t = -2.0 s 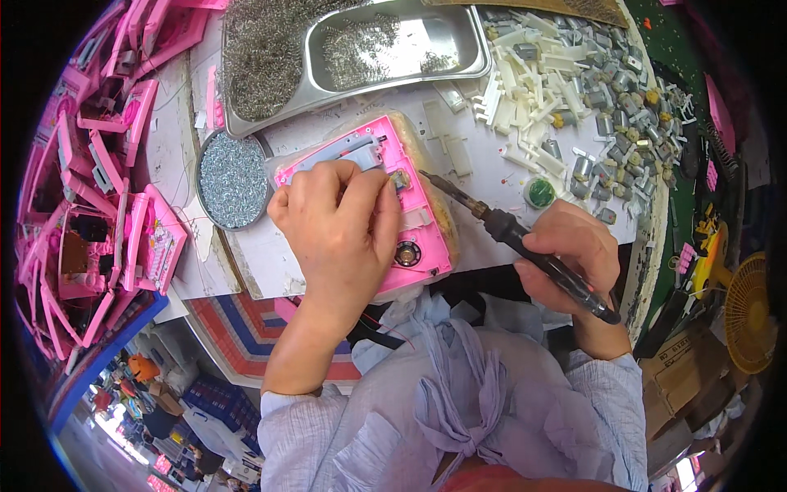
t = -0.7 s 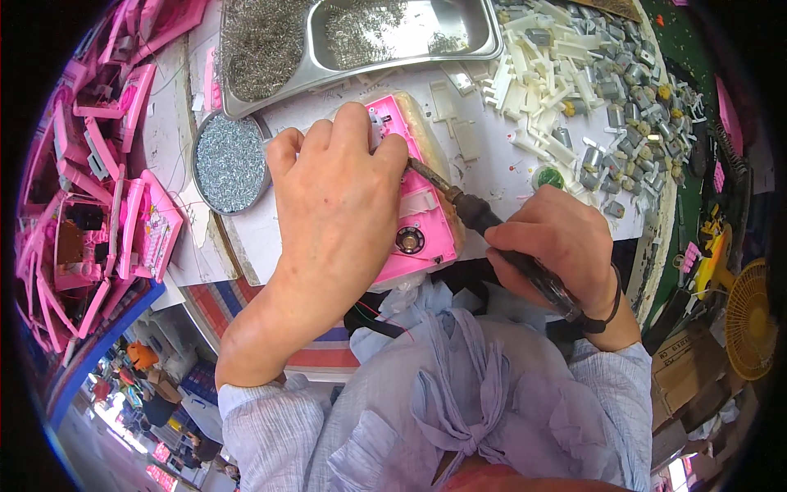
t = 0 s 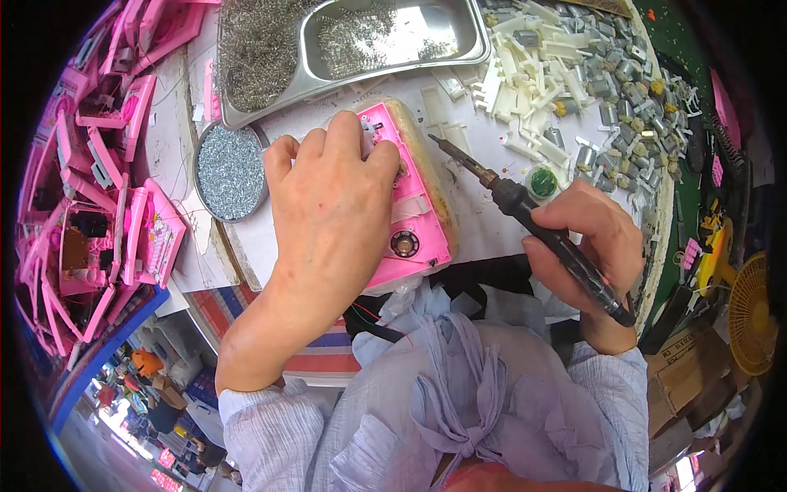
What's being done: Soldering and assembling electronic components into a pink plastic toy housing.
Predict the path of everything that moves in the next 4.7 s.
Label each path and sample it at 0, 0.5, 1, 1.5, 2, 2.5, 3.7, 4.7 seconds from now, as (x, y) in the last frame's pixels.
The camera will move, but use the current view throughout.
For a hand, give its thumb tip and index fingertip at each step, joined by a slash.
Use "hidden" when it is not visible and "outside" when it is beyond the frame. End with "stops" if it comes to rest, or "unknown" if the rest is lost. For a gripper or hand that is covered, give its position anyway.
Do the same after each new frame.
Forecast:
black soldering iron: (529, 219) (545, 214) (490, 181) (394, 128) (366, 134) (359, 143) (452, 222) (453, 220)
left hand: (372, 179)/(374, 170) (305, 201)/(281, 173) (347, 217)/(340, 216) (357, 184)/(350, 174) (358, 189)/(355, 184) (357, 182)/(351, 181) (344, 183)/(334, 189) (342, 183)/(332, 189)
right hand: (524, 236)/(543, 211) (539, 236)/(557, 210) (483, 216)/(490, 175) (383, 178)/(366, 106) (373, 179)/(331, 130) (366, 178)/(326, 130) (450, 234)/(444, 212) (455, 227)/(440, 215)

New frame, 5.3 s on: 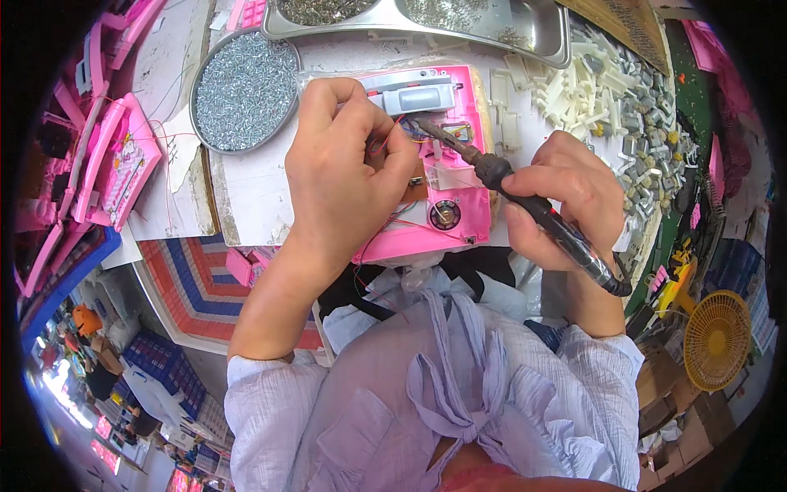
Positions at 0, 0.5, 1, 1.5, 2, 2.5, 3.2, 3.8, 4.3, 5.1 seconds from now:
black soldering iron: (514, 188) (512, 186) (543, 201) (570, 201) (588, 199) (590, 203) (555, 232) (563, 232) (589, 235) (557, 240)
left hand: (393, 130)/(383, 134) (395, 127)/(383, 130) (394, 127)/(383, 130) (397, 139)/(383, 132) (412, 200)/(451, 175) (430, 182)/(443, 168) (427, 195)/(429, 186) (416, 198)/(430, 184) (420, 192)/(440, 178) (422, 202)/(437, 193)
right hand: (510, 196)/(512, 179) (507, 192)/(511, 176) (533, 211)/(549, 188) (562, 214)/(582, 191) (581, 209)/(599, 186) (588, 223)/(601, 193) (550, 240)/(551, 219) (563, 245)/(564, 219) (592, 253)/(593, 221) (552, 248)/(552, 229)

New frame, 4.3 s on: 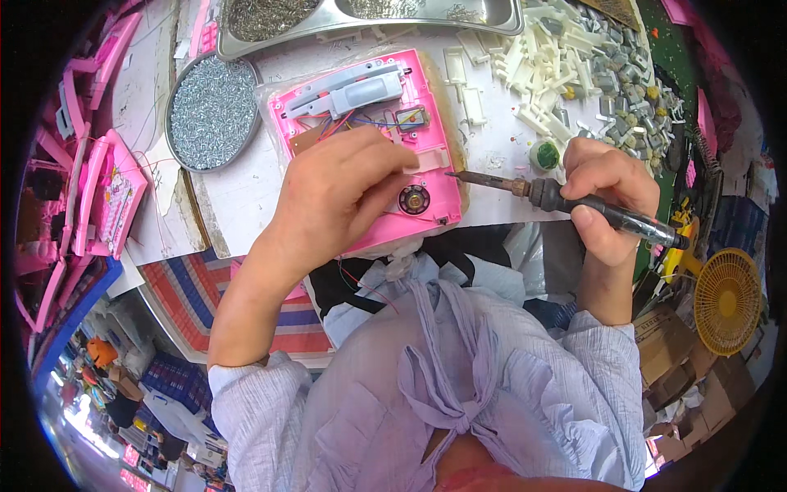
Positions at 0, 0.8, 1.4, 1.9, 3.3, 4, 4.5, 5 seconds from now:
black soldering iron: (566, 200) (532, 211) (592, 210) (717, 223) hidden hidden hidden hidden
left hand: (390, 182)/(405, 165) (393, 191)/(404, 179) (391, 193)/(400, 181) (386, 187)/(394, 178) (378, 170)/(387, 150) (392, 146)/(395, 123) (381, 117)/(381, 108) (382, 112)/(391, 79)
right hand: (571, 219)/(569, 185) (530, 220)/(525, 200) (611, 228)/(606, 200) (722, 236)/(724, 231) (419, 123)/(439, 119) (421, 123)/(433, 116) (436, 112)/(447, 102) unknown

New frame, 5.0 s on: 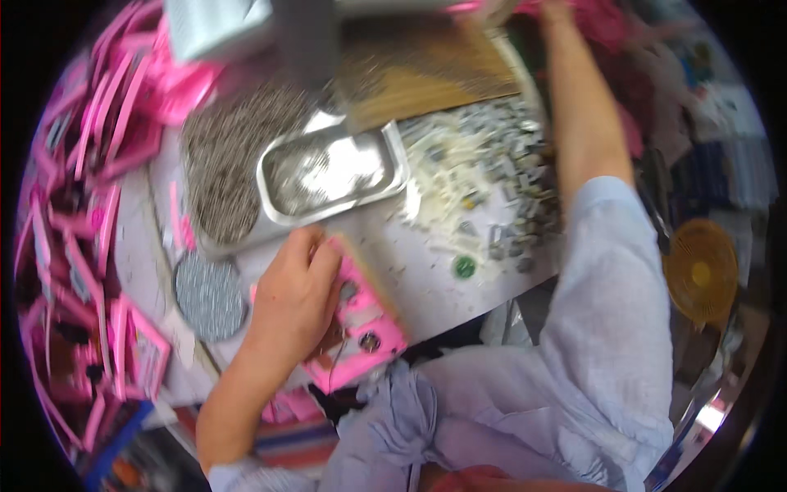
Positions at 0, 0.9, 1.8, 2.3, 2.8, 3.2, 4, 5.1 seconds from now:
pink plastic back cover: hidden (354, 308) (328, 315) stops
left hand: (332, 279)/(330, 257) (333, 347)/(282, 289) (323, 348)/(282, 315) (218, 299)/(209, 295) (206, 287)/(203, 290) (222, 298)/(224, 297) (288, 293)/(275, 303) (362, 336)/(356, 335)
right hand: outside (435, 305)/(420, 259) (393, 334)/(365, 289) (335, 303)/(330, 283) (199, 262)/(201, 252) (332, 231)/(329, 220) (220, 259)/(217, 251) (382, 294)/(362, 288)

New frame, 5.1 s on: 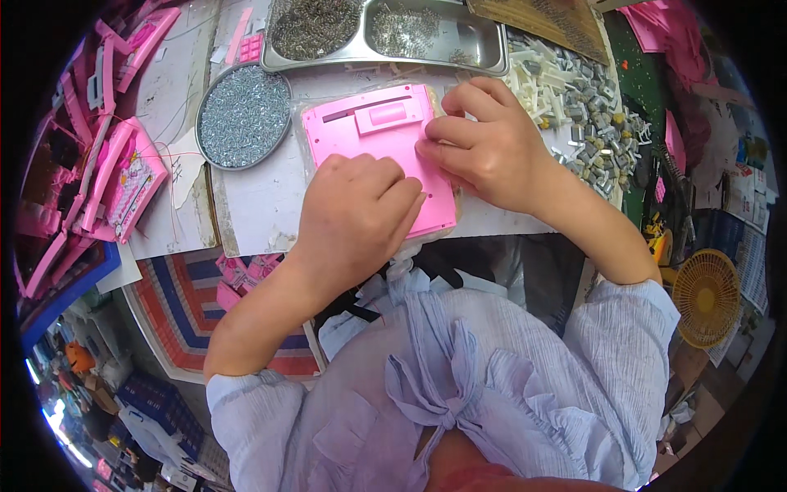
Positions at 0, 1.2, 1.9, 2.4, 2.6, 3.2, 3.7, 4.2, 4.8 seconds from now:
pink plastic back cover: (381, 148) (381, 148) (381, 148) (381, 148) (381, 148) (389, 164) (393, 172) stops
left hand: (411, 200)/(407, 194) (234, 125)/(226, 139) (311, 197)/(310, 192) (382, 255)/(387, 247) (411, 286)/(418, 279) (346, 162)/(344, 159) (366, 144)/(361, 140) (364, 145)/(366, 140) (369, 156)/(362, 148)
right hand: (444, 164)/(429, 147) (262, 106)/(261, 104) (485, 158)/(485, 148) (453, 237)/(456, 219) (426, 287)/(425, 273) (461, 197)/(458, 149) (447, 191)/(439, 158) (440, 188)/(438, 167) (446, 190)/(443, 172)

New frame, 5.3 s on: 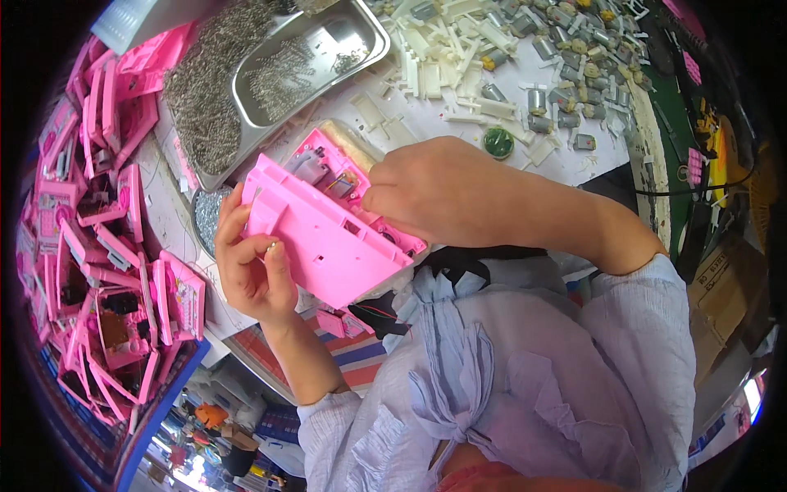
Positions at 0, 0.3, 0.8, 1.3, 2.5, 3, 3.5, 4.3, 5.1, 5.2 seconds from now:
pink plastic back cover: (322, 234) (323, 231) (328, 230) (332, 226) (319, 232) (311, 240) (310, 247) (316, 235) stops
small silver screw: (273, 245) (274, 238) (286, 235) (307, 215) hidden hidden hidden hidden hidden hidden
left hand: (277, 238)/(272, 237) (278, 233)/(275, 233) (289, 225)/(282, 229) (311, 211)/(297, 214) (284, 220)/(276, 220) (318, 303)/(317, 299) (312, 309)/(312, 305) (338, 301)/(334, 306) stops
right hand: (390, 224)/(380, 206) (383, 225)/(379, 209) (386, 223)/(385, 208) (395, 242)/(352, 195) (371, 253)/(346, 184) (389, 233)/(366, 178) (386, 228)/(368, 174) (382, 234)/(353, 178) (392, 240)/(369, 177) (389, 241)/(354, 181)

